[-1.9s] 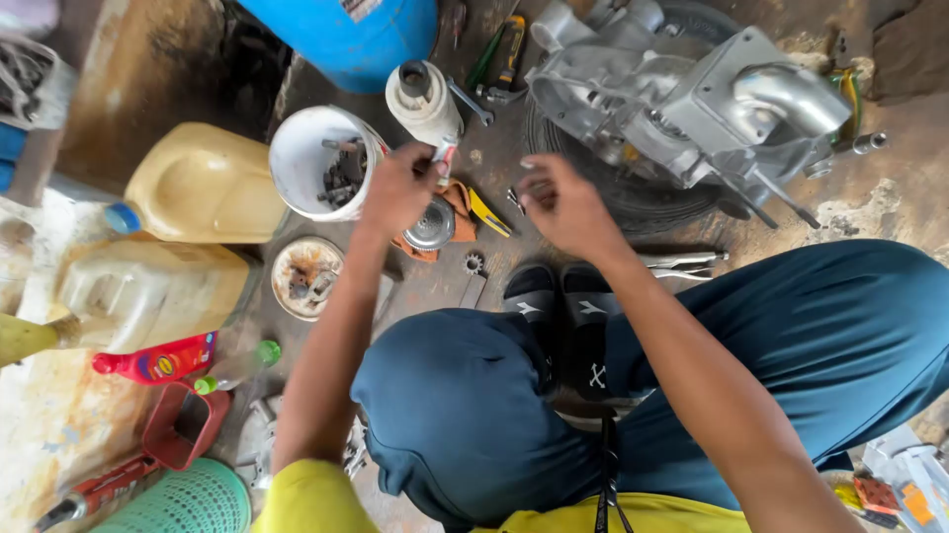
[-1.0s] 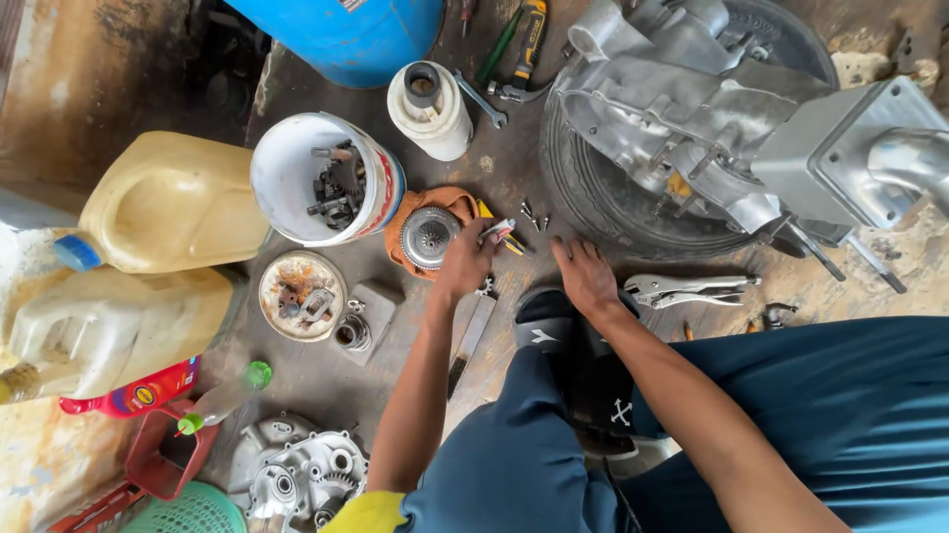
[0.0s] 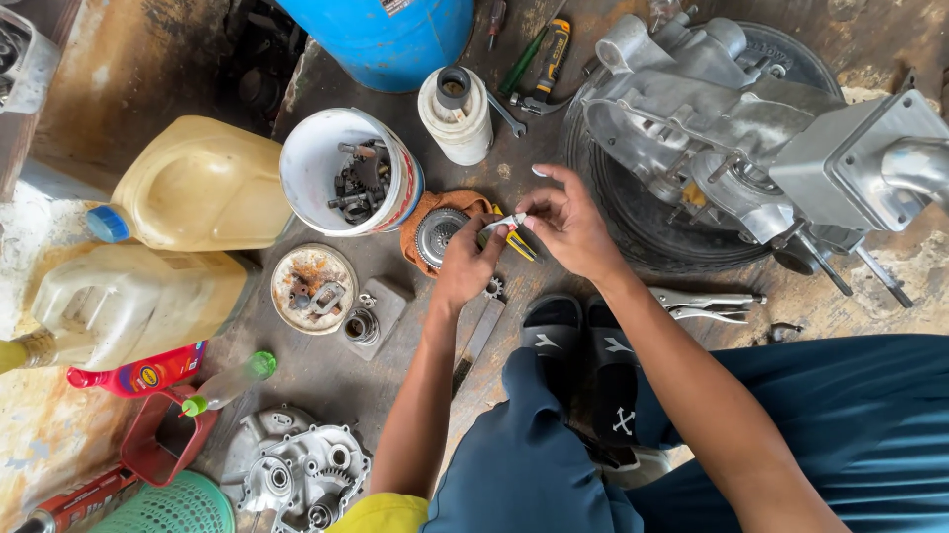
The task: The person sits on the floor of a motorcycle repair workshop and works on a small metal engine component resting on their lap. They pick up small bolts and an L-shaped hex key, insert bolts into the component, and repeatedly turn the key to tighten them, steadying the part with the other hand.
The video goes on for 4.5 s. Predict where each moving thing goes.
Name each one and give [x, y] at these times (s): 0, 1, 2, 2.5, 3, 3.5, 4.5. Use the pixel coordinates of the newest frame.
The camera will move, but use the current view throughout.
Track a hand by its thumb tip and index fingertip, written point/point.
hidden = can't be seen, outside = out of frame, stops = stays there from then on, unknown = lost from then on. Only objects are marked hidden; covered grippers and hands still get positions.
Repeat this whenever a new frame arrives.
small sealant tube: [503, 224] [515, 213] [499, 187] [496, 205] stops
L-shaped silver hex key: hidden hidden hidden hidden hidden outside [799, 507]
small socket-head bolt: hidden hidden hidden [525, 219] [880, 233] hidden hidden
left hand: [503, 231]/[505, 226] [522, 214]/[517, 207] [510, 202]/[511, 195] [539, 229]/[542, 203] [948, 285]/outside outside [911, 512]/[919, 509]
right hand: [526, 225]/[540, 165] [535, 194]/[544, 174] [536, 220]/[522, 182] [542, 212]/[564, 168] outside outside [822, 511]/[859, 526]

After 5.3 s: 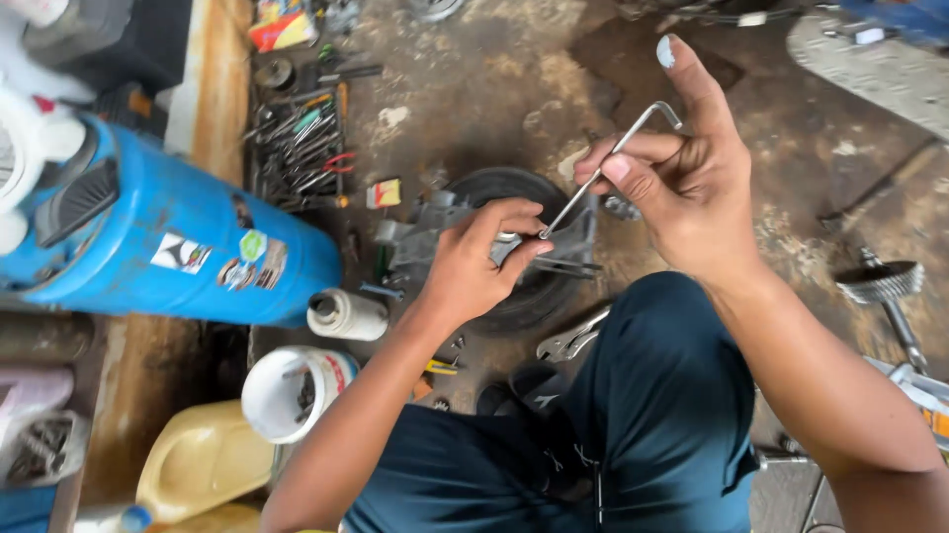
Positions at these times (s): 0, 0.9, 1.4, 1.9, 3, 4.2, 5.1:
L-shaped silver hex key: [609, 158] [455, 188] [460, 192] [457, 203] [446, 206] [461, 203] hidden
small socket-head bolt: [544, 234] [465, 230] [475, 234] [469, 233] [470, 229] hidden hidden
left hand: [543, 247]/[531, 209] [463, 245]/[447, 209] [470, 242]/[456, 209] [465, 246]/[459, 220] [472, 236]/[462, 228] stops
right hand: [609, 168]/[673, 47] [465, 203]/[484, 86] [472, 204]/[485, 106] [466, 215]/[480, 119] [470, 224]/[480, 111] [461, 225]/[457, 126] [437, 226]/[449, 107]

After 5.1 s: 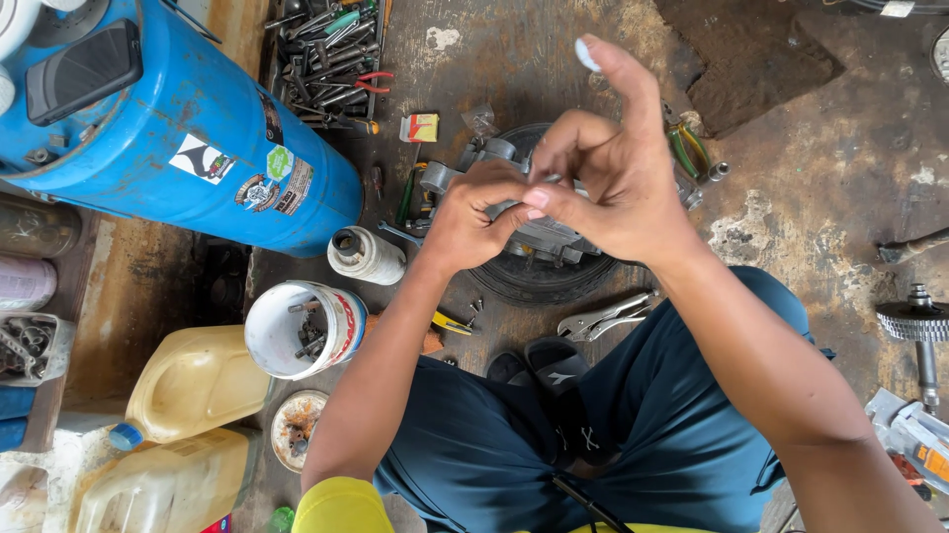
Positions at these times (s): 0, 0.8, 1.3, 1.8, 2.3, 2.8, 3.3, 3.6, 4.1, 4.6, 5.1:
L-shaped silver hex key: hidden [569, 171] [547, 177] [555, 164] [543, 174] [552, 165] [557, 171] [542, 180] [545, 180] [553, 175] [563, 169]
left hand: [543, 216]/[541, 205] [549, 217]/[538, 193] [539, 209]/[537, 196] [546, 215]/[525, 197] [533, 211]/[535, 199] [546, 221]/[520, 199] [534, 214]/[536, 204] [538, 215]/[532, 200] [541, 218]/[527, 203] [538, 218]/[526, 205] [540, 220]/[530, 211]
right hand: [526, 196]/[595, 45] [546, 164]/[622, 57] [566, 195]/[617, 59] [549, 196]/[603, 64] [546, 199]/[602, 65] [543, 200]/[597, 65] [543, 205]/[603, 64] [546, 207]/[597, 67] [536, 204]/[583, 70] [528, 211]/[576, 79] [531, 214]/[567, 90]

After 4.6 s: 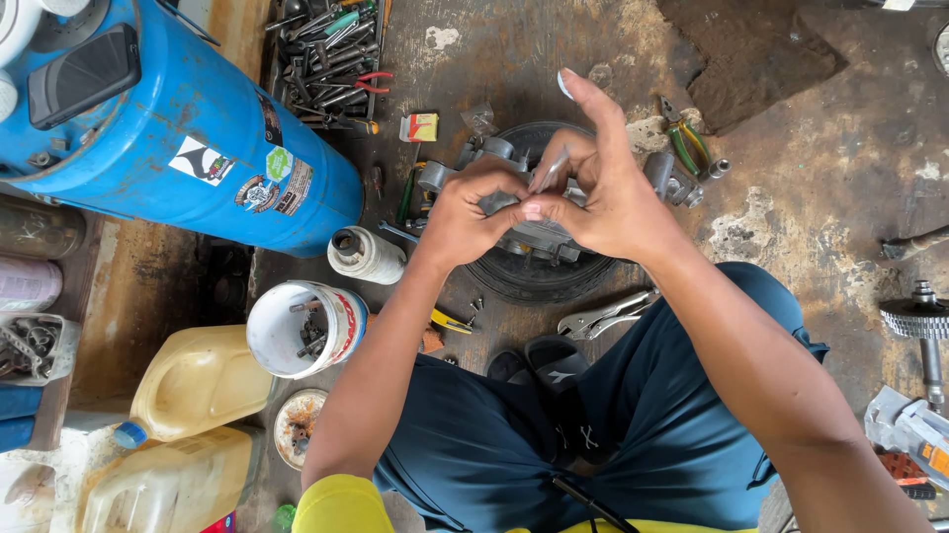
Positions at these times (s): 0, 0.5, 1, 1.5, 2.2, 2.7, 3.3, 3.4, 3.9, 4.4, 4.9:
L-shaped silver hex key: [550, 172] [559, 165] [551, 179] [554, 177] [545, 179] [590, 177] [674, 106] [665, 110] [681, 144] [651, 138] [643, 126]
small socket-head bolt: [477, 302] [477, 302] [477, 302] [477, 302] [477, 302] [471, 296] [423, 232] [407, 210] [547, 194] [582, 176] [590, 192]
left hand: [537, 215]/[524, 203] [539, 217]/[528, 208] [536, 214]/[519, 199] [532, 204]/[524, 194] [425, 202]/[423, 201] [473, 298]/[472, 291] [412, 249]/[408, 241] [406, 214]/[401, 203] [541, 202]/[529, 187] [571, 186]/[566, 148] [576, 194]/[568, 146]
right hand: [526, 208]/[571, 75] [528, 211]/[562, 86] [539, 201]/[557, 93] [527, 205]/[515, 164] [531, 192]/[519, 176] [572, 192]/[553, 163] [658, 120]/[638, 80] [648, 128]/[632, 86] [642, 169]/[613, 125] [613, 160]/[600, 119] [620, 147]/[609, 112]

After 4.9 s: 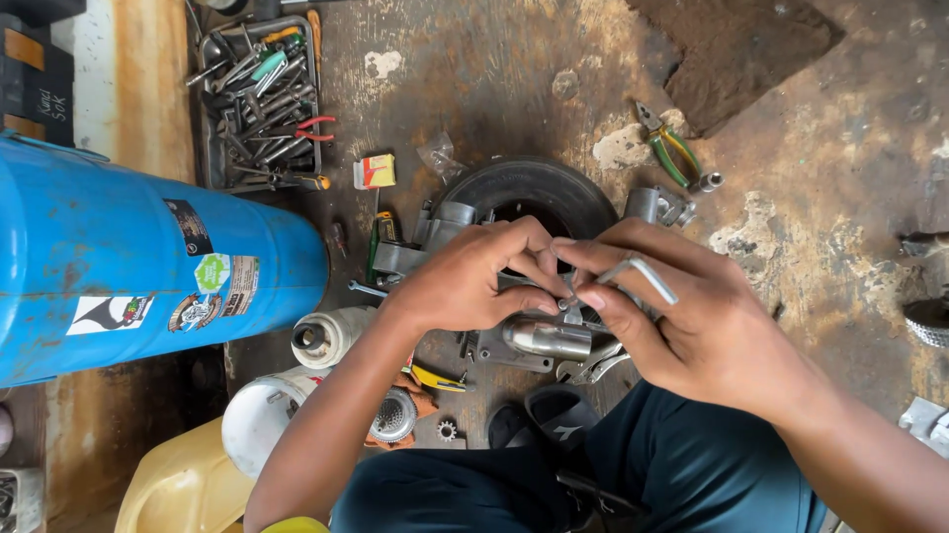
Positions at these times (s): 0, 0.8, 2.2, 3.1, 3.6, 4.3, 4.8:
L-shaped silver hex key: [620, 271] [603, 289] [566, 310] [581, 287] [596, 318] [596, 301] [606, 337]
left hand: [550, 312]/[531, 263] [548, 312]/[551, 272] [562, 334]/[554, 317] [555, 306]/[551, 297] [563, 315]/[564, 305] [557, 307]/[571, 310] [553, 308]/[566, 309]
right hand: [593, 296]/[573, 255] [586, 308]/[564, 274] [568, 329]/[556, 307] [573, 307]/[654, 200] [602, 336]/[690, 168] [588, 310]/[636, 179] [629, 349]/[610, 225]

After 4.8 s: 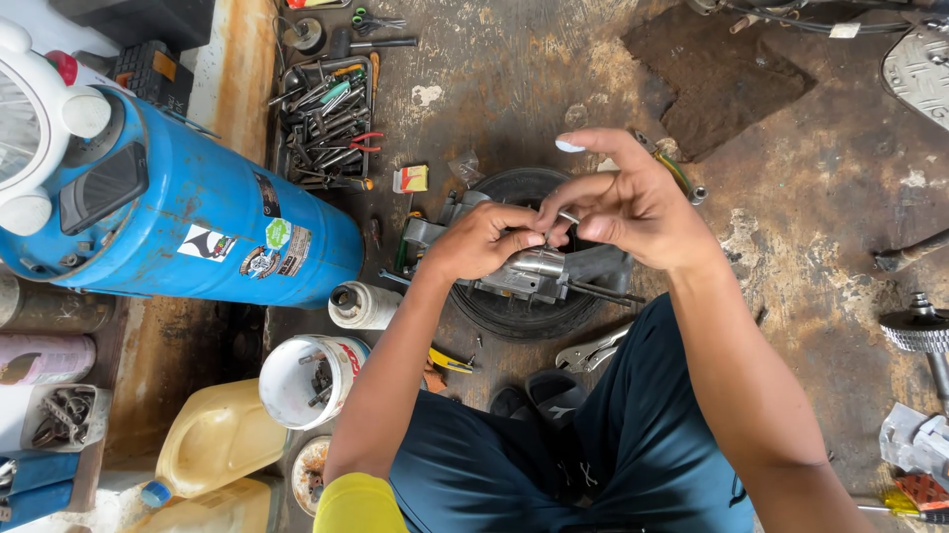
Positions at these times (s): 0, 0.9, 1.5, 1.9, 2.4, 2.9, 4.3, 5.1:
L-shaped silver hex key: [565, 218] [574, 206] [552, 196] [558, 211] [564, 221] hidden hidden [560, 205]
left hand: [542, 239]/[552, 240] [541, 275]/[543, 221] [556, 241]/[544, 229] [555, 242]/[549, 222] [540, 233]/[551, 228] [551, 240]/[542, 222] [545, 233]/[555, 221] [547, 222]/[560, 232]
right hand: [580, 226]/[568, 136] [538, 219]/[563, 126] [552, 226]/[594, 130] [556, 219]/[599, 125] [571, 226]/[615, 125] [555, 193]/[625, 98] [551, 188]/[590, 88] [578, 201]/[584, 104]

